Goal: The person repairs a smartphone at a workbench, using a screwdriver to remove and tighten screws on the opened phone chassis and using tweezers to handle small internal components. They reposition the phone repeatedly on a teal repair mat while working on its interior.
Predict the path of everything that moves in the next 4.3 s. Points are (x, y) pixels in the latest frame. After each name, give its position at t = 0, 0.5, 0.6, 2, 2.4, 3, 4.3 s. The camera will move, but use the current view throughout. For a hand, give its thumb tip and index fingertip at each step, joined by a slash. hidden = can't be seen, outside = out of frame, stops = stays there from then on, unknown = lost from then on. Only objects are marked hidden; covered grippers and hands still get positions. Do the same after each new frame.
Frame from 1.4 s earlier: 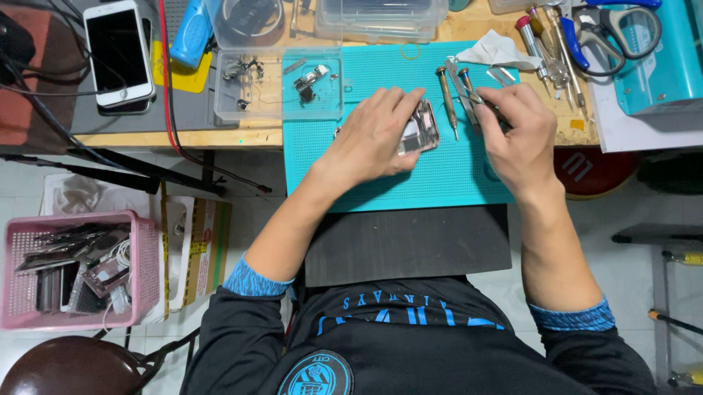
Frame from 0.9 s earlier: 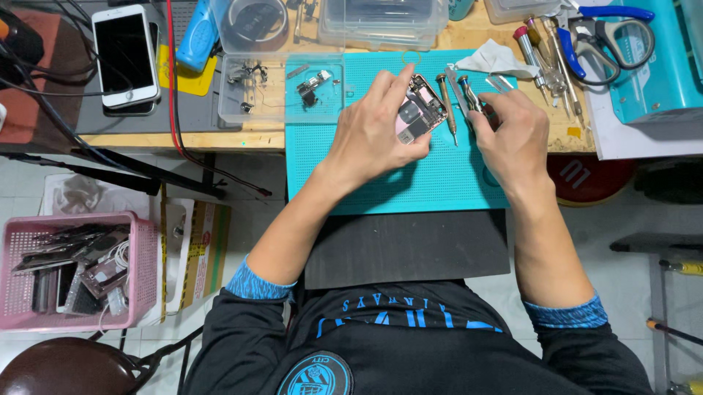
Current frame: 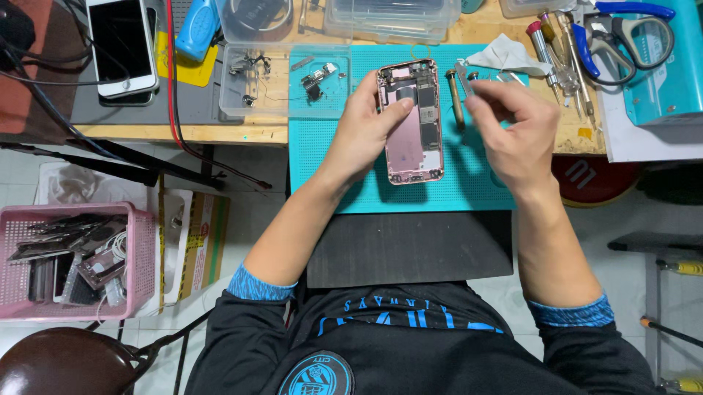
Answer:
opened pink smartphone chassis: (411, 122) (422, 135) (423, 136) (424, 117) (426, 121) (409, 108) (397, 107)
curved metal tweezers: (565, 72) (565, 72) (565, 72) (565, 72) (565, 72) (565, 72) (534, 75)
left hand: (410, 101)/(409, 78) (420, 115)/(419, 91) (422, 117)/(419, 90) (413, 112)/(416, 94) (419, 118)/(419, 97) (394, 102)/(394, 86) (388, 97)/(386, 79)
right hand: (469, 103)/(471, 88) (452, 123)/(451, 102) (453, 126)/(453, 103) (457, 117)/(463, 95) (440, 125)/(451, 97) (444, 134)/(458, 96) (532, 84)/(530, 77)

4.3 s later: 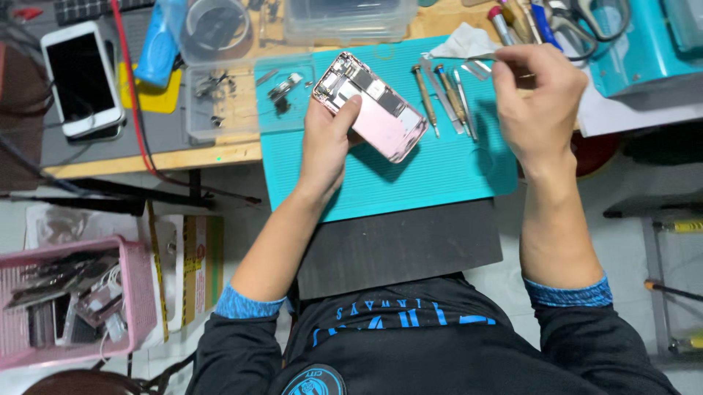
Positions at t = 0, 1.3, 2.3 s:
curved metal tweezers: (503, 58) (454, 82) (422, 108)
left hand: (359, 97)/(355, 80) (377, 104)/(376, 88) (374, 101)/(370, 81)
right hand: (501, 67)/(499, 61) (447, 98)/(441, 76) (431, 118)/(429, 99)

